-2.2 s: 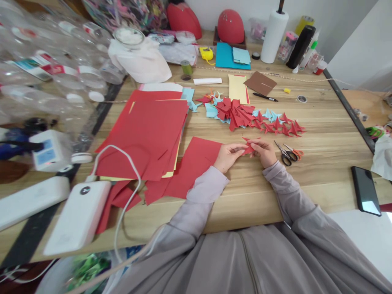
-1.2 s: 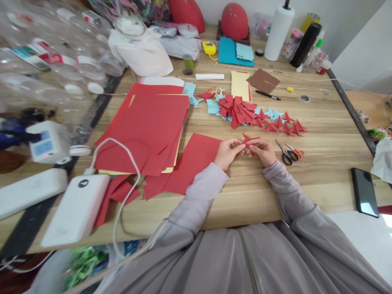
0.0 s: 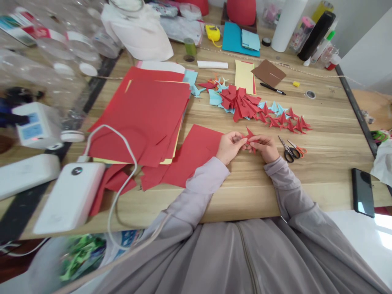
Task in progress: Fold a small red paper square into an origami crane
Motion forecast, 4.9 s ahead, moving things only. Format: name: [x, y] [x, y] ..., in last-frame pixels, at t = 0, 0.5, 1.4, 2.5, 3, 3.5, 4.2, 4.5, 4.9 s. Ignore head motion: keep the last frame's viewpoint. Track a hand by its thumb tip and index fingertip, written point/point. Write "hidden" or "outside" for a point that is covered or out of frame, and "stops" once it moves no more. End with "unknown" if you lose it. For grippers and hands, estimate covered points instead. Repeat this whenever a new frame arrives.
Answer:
left hand: [250, 139]/[244, 139] [249, 136]/[244, 138] [250, 139]/[243, 138] [251, 143]/[242, 138] [248, 141]/[243, 135] [250, 143]/[244, 135] [250, 142]/[245, 133] stops

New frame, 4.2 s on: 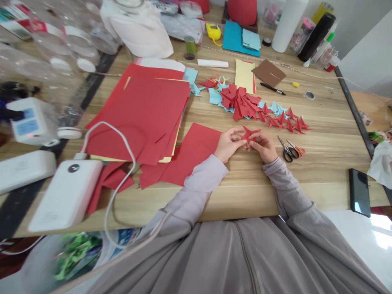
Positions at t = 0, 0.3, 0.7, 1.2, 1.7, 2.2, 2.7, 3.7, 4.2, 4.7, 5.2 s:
left hand: [249, 141]/[244, 132] [251, 144]/[246, 134] [248, 142]/[245, 131] [245, 137]/[245, 129] [248, 141]/[245, 131] [244, 139]/[243, 131] [241, 134]/[243, 132] [249, 143]/[247, 140] [252, 144]/[249, 142] stops

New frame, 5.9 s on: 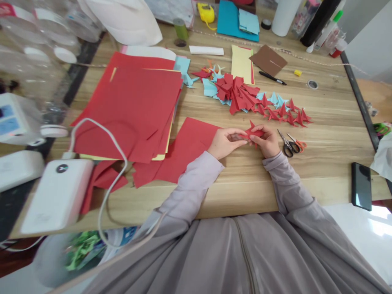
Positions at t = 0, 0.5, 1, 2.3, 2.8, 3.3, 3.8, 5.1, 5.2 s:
left hand: [250, 141]/[247, 137] [247, 141]/[245, 140] [247, 142]/[245, 140] [245, 137]/[241, 138] [246, 137]/[241, 136] [246, 137]/[240, 136] [244, 135]/[239, 132] stops
right hand: [249, 137]/[252, 132] [247, 139]/[247, 134] [245, 142]/[246, 136] [244, 141]/[244, 135] stops

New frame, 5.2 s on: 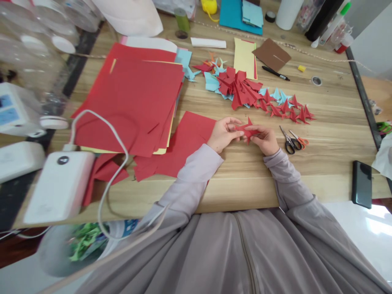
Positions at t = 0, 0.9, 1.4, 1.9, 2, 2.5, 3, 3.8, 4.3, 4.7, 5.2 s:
left hand: [246, 133]/[242, 124] [248, 134]/[245, 127] [246, 132]/[244, 124] [250, 137]/[247, 127] [249, 136]/[247, 126] [245, 128]/[246, 122] [246, 128]/[247, 122] [245, 131]/[247, 121] [244, 128]/[247, 121] [244, 128]/[243, 116] [245, 131]/[244, 117]
right hand: [247, 138]/[245, 130] [246, 139]/[243, 131] [248, 136]/[244, 130] [246, 139]/[244, 131] [246, 139]/[244, 131] [248, 137]/[245, 129] [247, 136]/[247, 130] [247, 137]/[246, 131] [246, 135]/[247, 131] [253, 128]/[253, 123] [251, 129]/[254, 127]

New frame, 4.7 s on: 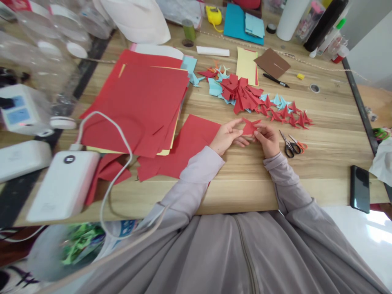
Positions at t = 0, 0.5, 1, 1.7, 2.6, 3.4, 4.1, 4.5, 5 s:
left hand: [245, 132]/[244, 120] [246, 135]/[245, 121] [247, 134]/[242, 120] [251, 138]/[247, 124] [247, 127]/[244, 128] [247, 132]/[245, 130] stops
right hand: [254, 131]/[254, 127] [252, 133]/[254, 131] [249, 137]/[250, 127] [249, 138]/[252, 125] [249, 137]/[247, 136] [246, 139]/[249, 135] [249, 137]/[254, 136] stops

